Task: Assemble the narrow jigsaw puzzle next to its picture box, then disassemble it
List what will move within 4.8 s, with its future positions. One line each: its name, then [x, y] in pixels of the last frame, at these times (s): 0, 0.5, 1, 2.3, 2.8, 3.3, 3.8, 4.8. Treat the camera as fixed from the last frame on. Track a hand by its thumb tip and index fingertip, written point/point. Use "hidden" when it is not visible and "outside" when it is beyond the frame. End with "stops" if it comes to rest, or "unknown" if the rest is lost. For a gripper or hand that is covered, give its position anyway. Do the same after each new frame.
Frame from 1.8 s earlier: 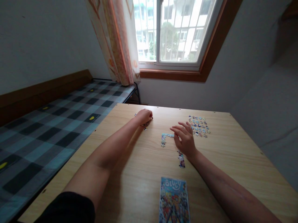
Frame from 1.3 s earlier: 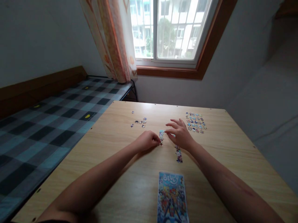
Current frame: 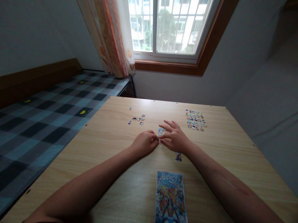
left hand: [158, 143]/[159, 143] [160, 143]/[160, 143] [158, 141]/[159, 143] [158, 135]/[156, 139] [156, 131]/[151, 142] [152, 130]/[148, 142] [120, 112]/[122, 111] [130, 112]/[130, 111]
right hand: [162, 140]/[160, 140] [162, 140]/[161, 140] [161, 140]/[160, 140] [169, 130]/[166, 130] [174, 132]/[171, 132] [191, 141]/[187, 140] [190, 140]/[186, 142] [187, 140]/[185, 141]

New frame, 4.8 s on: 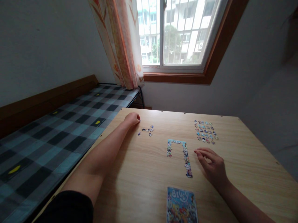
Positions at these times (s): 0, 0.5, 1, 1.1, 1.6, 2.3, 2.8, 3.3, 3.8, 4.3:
blue and white jigsaw piece: [139, 121] [160, 143] [170, 167] stops
multicolored jigsaw piece: [151, 130] [151, 130] [151, 130] [151, 130] [151, 130] [151, 130] [152, 129] [164, 140] [166, 159] [167, 157]
left hand: [140, 122]/[140, 122] [159, 144]/[158, 143] [167, 166]/[167, 163] [166, 166]/[167, 162] [168, 164]/[168, 164] [152, 142]/[152, 143] [152, 130]/[152, 131] [164, 141]/[164, 140] [163, 156]/[166, 154] [164, 158]/[166, 157]
right hand: [198, 154]/[195, 155] [196, 155]/[194, 156] [194, 158]/[192, 158] [194, 158]/[192, 158] [194, 158]/[192, 159] [195, 158]/[192, 159] [195, 157]/[192, 158] [195, 157]/[192, 158] [179, 154]/[178, 157] [174, 154]/[170, 154]

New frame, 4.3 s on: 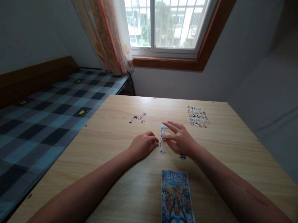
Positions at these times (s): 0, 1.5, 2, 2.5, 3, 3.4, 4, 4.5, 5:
left hand: [156, 144]/[158, 144] [162, 144]/[163, 144] [158, 143]/[159, 144] [160, 153]/[161, 151] [160, 149]/[161, 148] [160, 148]/[162, 146] [160, 149]/[160, 150] [143, 115]/[144, 113] [147, 115]/[145, 113]
right hand: [167, 140]/[162, 140] [167, 138]/[163, 139] [168, 152]/[169, 154] [166, 152]/[166, 154] [165, 149]/[165, 151] [165, 147]/[165, 149] [165, 148]/[165, 151] [180, 131]/[179, 133] [178, 135]/[176, 136]

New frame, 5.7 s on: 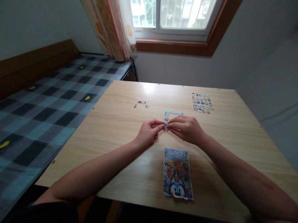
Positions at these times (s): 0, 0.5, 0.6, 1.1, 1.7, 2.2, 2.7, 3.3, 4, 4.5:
purple-blue jigsaw piece: [166, 125] [167, 129] [166, 131] [164, 132] stops
jigsaw corner piece: [136, 106] [136, 106] [136, 106] [136, 106] [136, 106] [135, 106] [156, 121] [168, 128] [165, 131] [166, 130]
left hand: [165, 125]/[165, 125] [161, 123]/[164, 123] [162, 125]/[165, 125] [164, 129]/[165, 128] [152, 116]/[154, 115] [135, 106]/[136, 105] [157, 121]/[157, 119] [168, 128]/[167, 127] [163, 129]/[165, 129] [164, 129]/[165, 129]
right hand: [169, 129]/[166, 130] [171, 131]/[168, 133] [170, 132]/[167, 135] [168, 133]/[166, 136] [166, 132]/[165, 136] [166, 131]/[165, 135] [168, 128]/[166, 130] [171, 131]/[169, 130] [167, 137]/[165, 138] [167, 136]/[165, 138]

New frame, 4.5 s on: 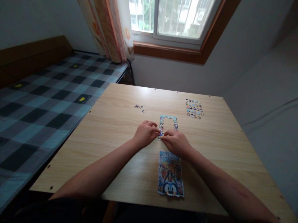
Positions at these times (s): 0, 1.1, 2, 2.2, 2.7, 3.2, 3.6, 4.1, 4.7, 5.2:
navy and white jigsaw piece: [141, 107] [141, 107] [141, 107] [141, 106] [163, 117] [169, 136] [168, 133] [163, 138] stops
left hand: [159, 133]/[160, 133] [160, 139]/[161, 132] [140, 107]/[140, 106] [142, 107]/[141, 107] [163, 121]/[159, 121] [168, 140]/[166, 139] [168, 136]/[166, 137] [160, 136]/[160, 136] stops
right hand: [163, 140]/[161, 141] [180, 143]/[180, 143] [187, 136]/[186, 139] [187, 136]/[186, 138] [181, 132]/[179, 129] [171, 135]/[169, 134] [170, 138]/[167, 136] [166, 140]/[164, 142] stops

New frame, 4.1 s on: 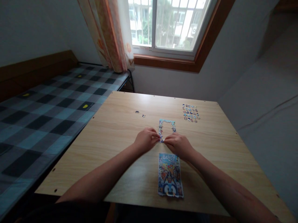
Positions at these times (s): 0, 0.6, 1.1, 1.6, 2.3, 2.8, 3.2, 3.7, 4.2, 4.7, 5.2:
dark navy jigsaw piece: [137, 112] [137, 112] [137, 112] [137, 112] [137, 112] [136, 112] [155, 117] [170, 131] [167, 142] stops
left hand: [159, 139]/[160, 139] [160, 141]/[160, 141] [160, 141]/[160, 141] [160, 141]/[160, 141] [147, 124]/[147, 124] [136, 113]/[137, 113] [156, 121]/[155, 118] [170, 130]/[165, 133] [161, 139]/[162, 134] [161, 140]/[162, 134] [142, 120]/[144, 117]
right hand: [166, 143]/[164, 145] [165, 144]/[164, 146] [165, 144]/[165, 147] [165, 143]/[164, 146] [187, 137]/[185, 138] [191, 140]/[189, 141] [179, 138]/[176, 138] [171, 133]/[169, 131] [168, 143]/[167, 145] [168, 144]/[166, 146] [188, 131]/[185, 130]

